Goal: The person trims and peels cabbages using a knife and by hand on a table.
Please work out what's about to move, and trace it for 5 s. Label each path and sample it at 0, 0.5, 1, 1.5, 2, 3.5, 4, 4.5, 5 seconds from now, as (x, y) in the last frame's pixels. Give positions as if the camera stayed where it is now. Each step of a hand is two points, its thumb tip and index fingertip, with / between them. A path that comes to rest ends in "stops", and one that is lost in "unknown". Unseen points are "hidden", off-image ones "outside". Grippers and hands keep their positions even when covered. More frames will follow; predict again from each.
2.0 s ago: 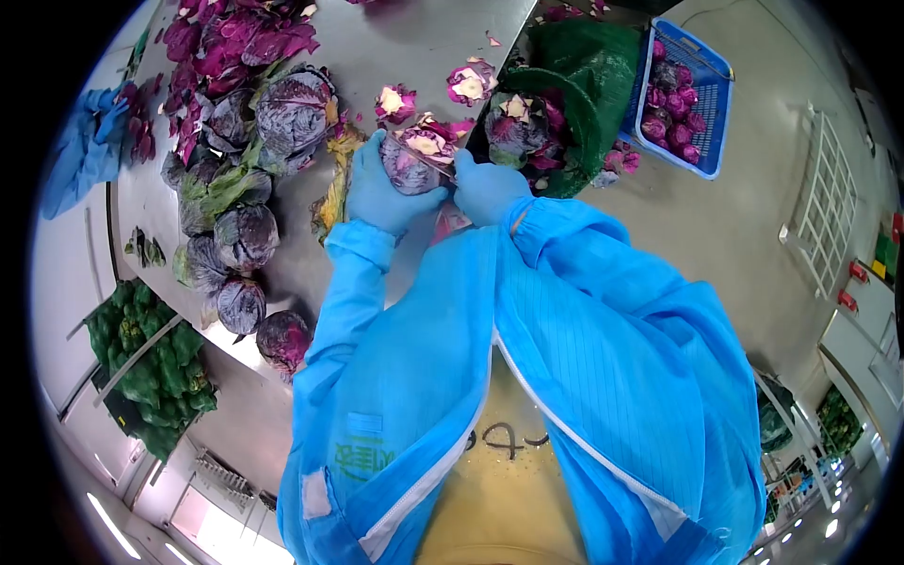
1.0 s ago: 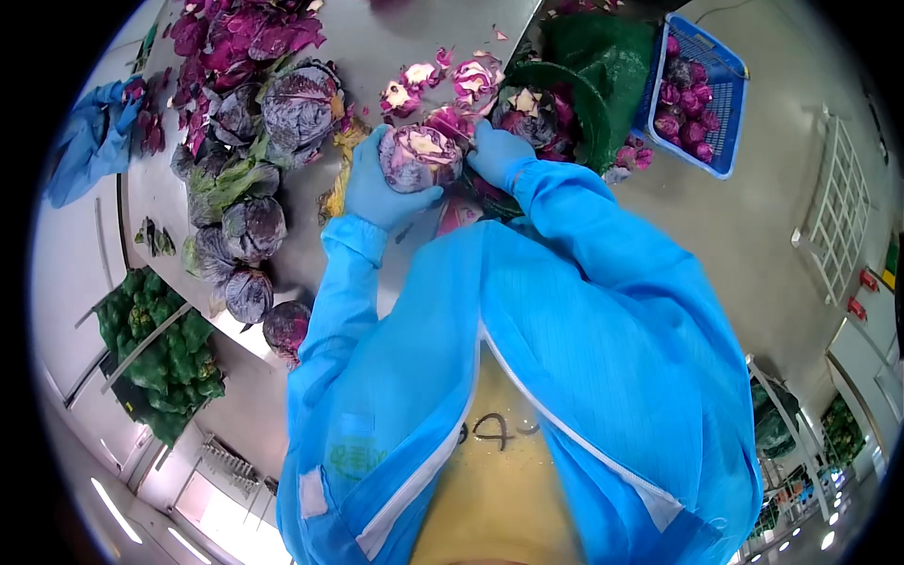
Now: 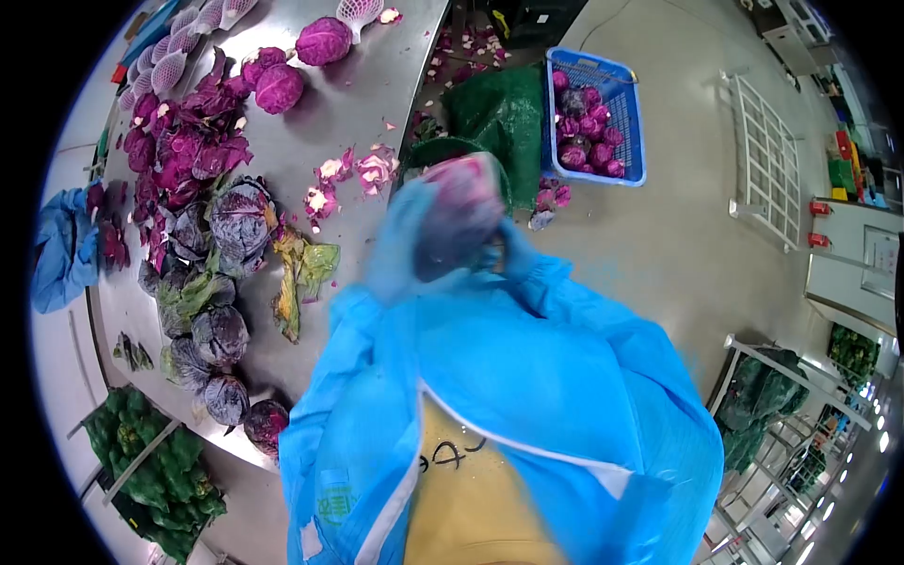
dusty purple cabbage: (459, 215) (597, 150) stops
glossy red cabbage: (266, 424) (266, 424) (266, 424) (266, 424) (266, 424) (285, 347) (334, 261) (349, 253) (352, 253)
knife: (444, 213) (573, 215) (549, 191) (511, 196) (446, 204) (257, 316) (360, 216) (385, 211) (390, 215)
wilted yellow-green leaves: (301, 275) (293, 289) (311, 214) (447, 219) hidden (461, 178) stops
cabbage stem piece: (319, 202) (319, 202) (338, 173) hidden hidden hidden hidden hidden hidden
cabbage stem piece: hidden hidden hidden hidden hidden (218, 407) (258, 288) (313, 226) (322, 208)
left hand: (458, 266)/(435, 187) (345, 246)/(288, 238) (364, 197)/(320, 183) (422, 256)/(410, 225) (280, 456)/(290, 441) (265, 376)/(258, 367) (313, 279)/(297, 255) (339, 272)/(309, 236) (347, 266)/(318, 228)
right hand: (494, 212)/(475, 223) (581, 195)/(573, 192) (536, 184)/(525, 183) (499, 196)/(487, 198) (434, 210)/(425, 215) (267, 336)/(264, 326) (356, 231)/(360, 249) (378, 232)/(370, 229) (387, 244)/(390, 240)

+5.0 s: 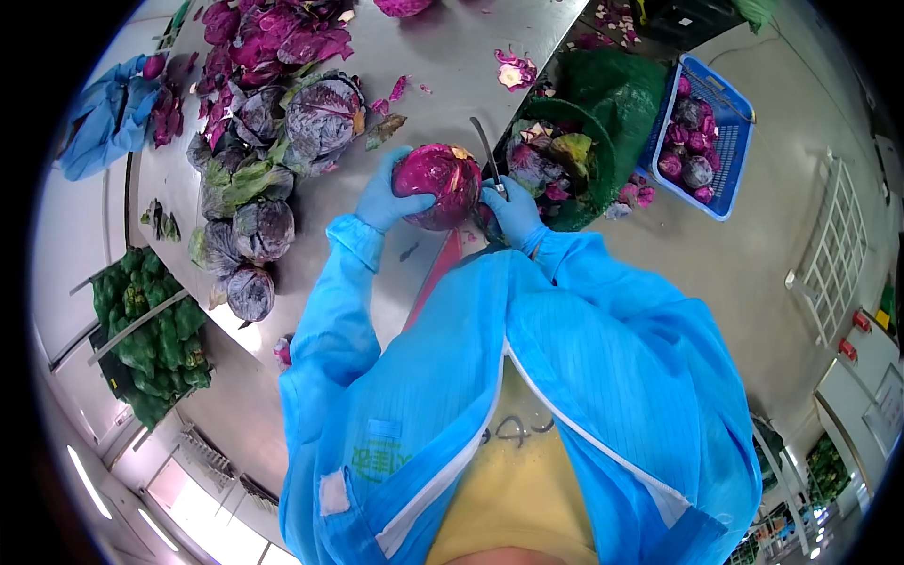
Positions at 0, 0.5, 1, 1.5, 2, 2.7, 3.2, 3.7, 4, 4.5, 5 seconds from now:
knife: (492, 162) (497, 181) (484, 187) (487, 181) (489, 188) (486, 175) (486, 170) (470, 185) (455, 172) (431, 152) (483, 141)
cabbage stem piece: (459, 153) (477, 160) (474, 156) (481, 161) (479, 159) (493, 135) (527, 140) stops
left hand: (433, 203)/(410, 150) (451, 213)/(417, 147) (449, 212)/(410, 148) (456, 211)/(419, 145) (454, 210)/(419, 147) (431, 235)/(390, 172) (460, 223)/(395, 159) (460, 220)/(409, 159) (468, 215)/(407, 161) (458, 223)/(402, 172) (440, 217)/(385, 174)
right hand: (479, 192)/(482, 187) (499, 199)/(515, 189) (495, 213)/(510, 204) (499, 199)/(509, 189) (508, 213)/(514, 201) (470, 186)/(469, 192) (477, 181)/(491, 148) (472, 200)/(489, 161) (489, 169)/(498, 150) (450, 176)/(467, 160) (512, 152)/(538, 137)

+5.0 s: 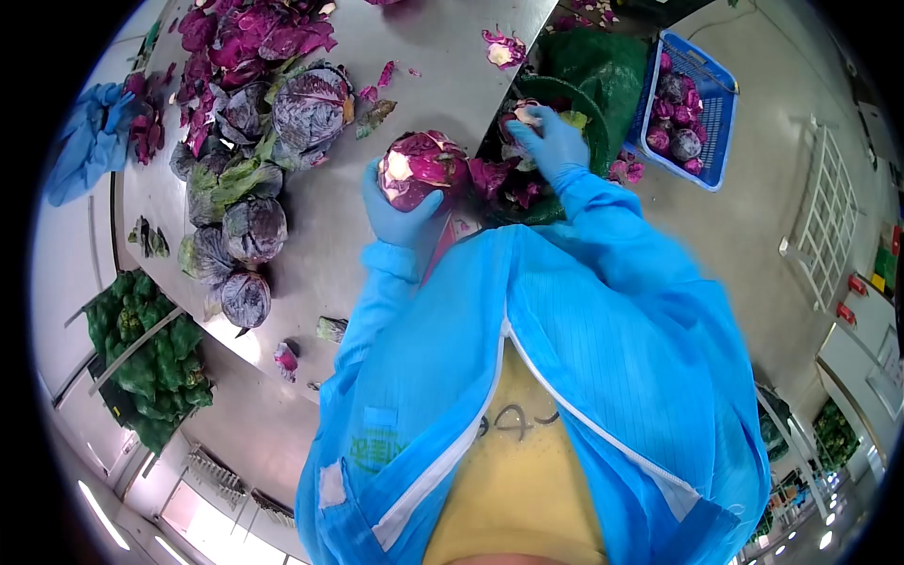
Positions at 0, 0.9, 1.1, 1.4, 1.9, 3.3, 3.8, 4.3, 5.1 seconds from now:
glossy red cabbage: (422, 171) (400, 178) (403, 177) (411, 175) (398, 189) hidden (422, 178) stops
knife: (479, 118) (546, 107) (539, 104) (454, 134) (420, 165) (494, 136) (568, 104) (431, 144) (463, 144)
left hand: (441, 196)/(380, 158) (393, 201)/(367, 175) (389, 195)/(368, 160) (405, 200)/(365, 156) (427, 201)/(359, 173) unknown
right hand: (509, 127)/(533, 113) (539, 124)/(545, 121) (515, 109)/(534, 92) (438, 159)/(442, 130) (431, 186)/(431, 146) (480, 147)/(491, 149) (547, 103)/(564, 102) (458, 179)/(453, 146) (450, 169)/(471, 144)

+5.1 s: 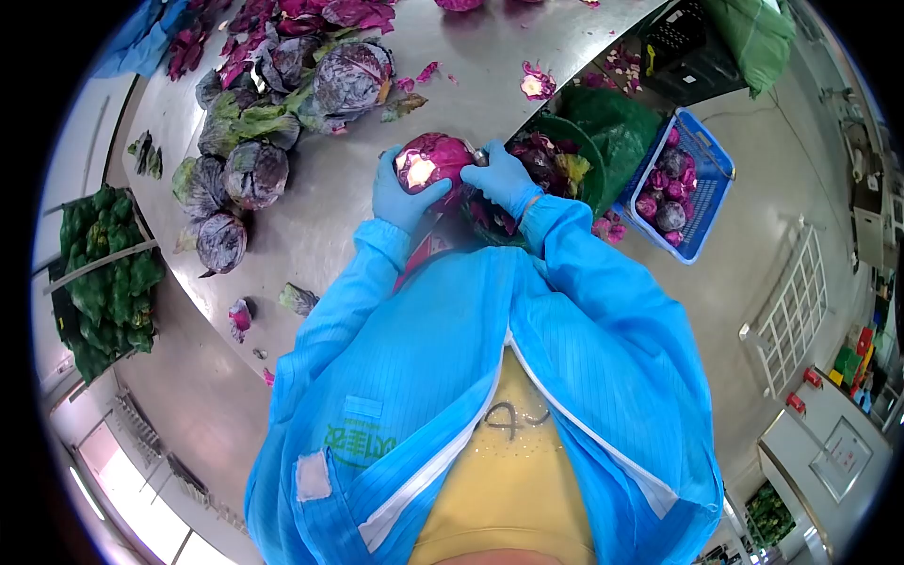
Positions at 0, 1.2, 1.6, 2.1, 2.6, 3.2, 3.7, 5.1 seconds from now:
glossy red cabbage: (434, 169) (418, 184) (413, 203) (453, 182) (442, 185) (464, 151) (474, 150) (475, 142)
knife: (477, 154) (464, 158) (454, 150) (492, 118) (485, 183) (517, 150) (541, 126) (579, 112)
left hand: (445, 183)/(401, 150) (423, 197)/(395, 170) (407, 188)/(387, 181) (468, 195)/(429, 125) (457, 213)/(409, 154) (480, 182)/(427, 118) (485, 185)/(441, 121) (491, 170)/(448, 108)
right hand: (461, 172)/(483, 157) (445, 180)/(446, 155) (458, 179)/(461, 167) (485, 147)/(499, 126) (467, 181)/(474, 159) (483, 164)/(501, 132) (535, 136)/(526, 136) (568, 120)/(559, 124)

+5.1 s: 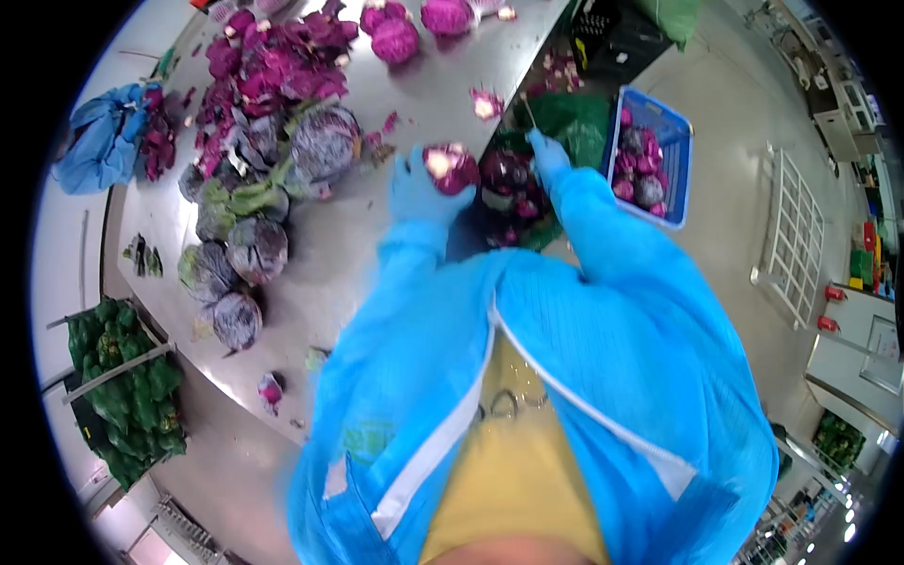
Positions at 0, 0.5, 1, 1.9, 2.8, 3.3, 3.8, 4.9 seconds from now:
glossy red cabbage: (449, 169) (441, 185) (436, 182) (431, 182) (432, 186) (427, 184) (417, 180) (426, 183)
knife: (531, 119) (452, 148) (473, 142) (524, 156) (467, 138) (509, 163) (503, 154) (505, 163)
left hand: (470, 190)/(417, 146) (460, 213)/(408, 166) (456, 206)/(402, 164) (447, 204)/(395, 166) (450, 205)/(399, 163) (437, 206)/(390, 166) (424, 193)/(383, 164) (453, 200)/(382, 164)
right hand: (524, 128)/(517, 136) (460, 168)/(469, 153) (462, 178)/(474, 154) (511, 189)/(519, 178) (469, 163)/(472, 164) (496, 171)/(504, 163) (492, 182)/(495, 174) (491, 169)/(499, 164)

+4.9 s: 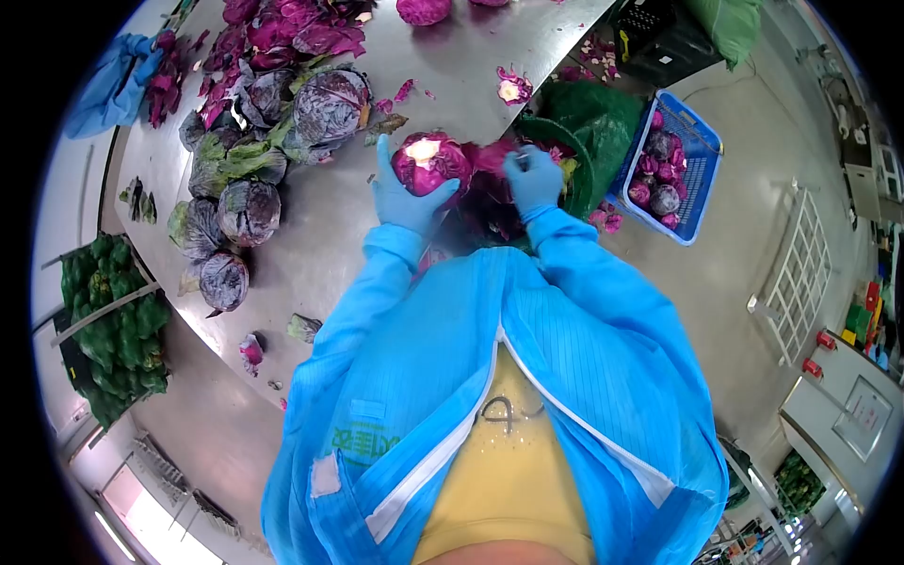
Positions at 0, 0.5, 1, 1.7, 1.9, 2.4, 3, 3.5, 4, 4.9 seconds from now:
glossy red cabbage: (431, 167) (429, 178) (431, 177) (437, 164) (438, 166) (435, 181) (424, 192) (427, 190) (409, 197) (412, 189)
knife: (521, 155) (473, 166) (448, 174) (451, 152) (460, 152) (491, 155) (464, 143) (454, 136) (491, 133) (440, 179)
left hand: (458, 189)/(386, 140) (453, 209)/(382, 154) (455, 212)/(399, 158) (465, 191)/(404, 144) (462, 190)/(404, 145) (458, 207)/(397, 163) (443, 225)/(386, 177) (449, 222)/(388, 174) (432, 228)/(370, 187) (443, 222)/(382, 174)
right hand: (505, 159)/(514, 155) (470, 183)/(478, 151) (462, 191)/(471, 157) (461, 163)/(475, 144) (465, 163)/(476, 152) (465, 157)/(479, 155) (442, 174)/(477, 137) (462, 150)/(468, 135) (475, 171)/(492, 145) (447, 216)/(451, 187)

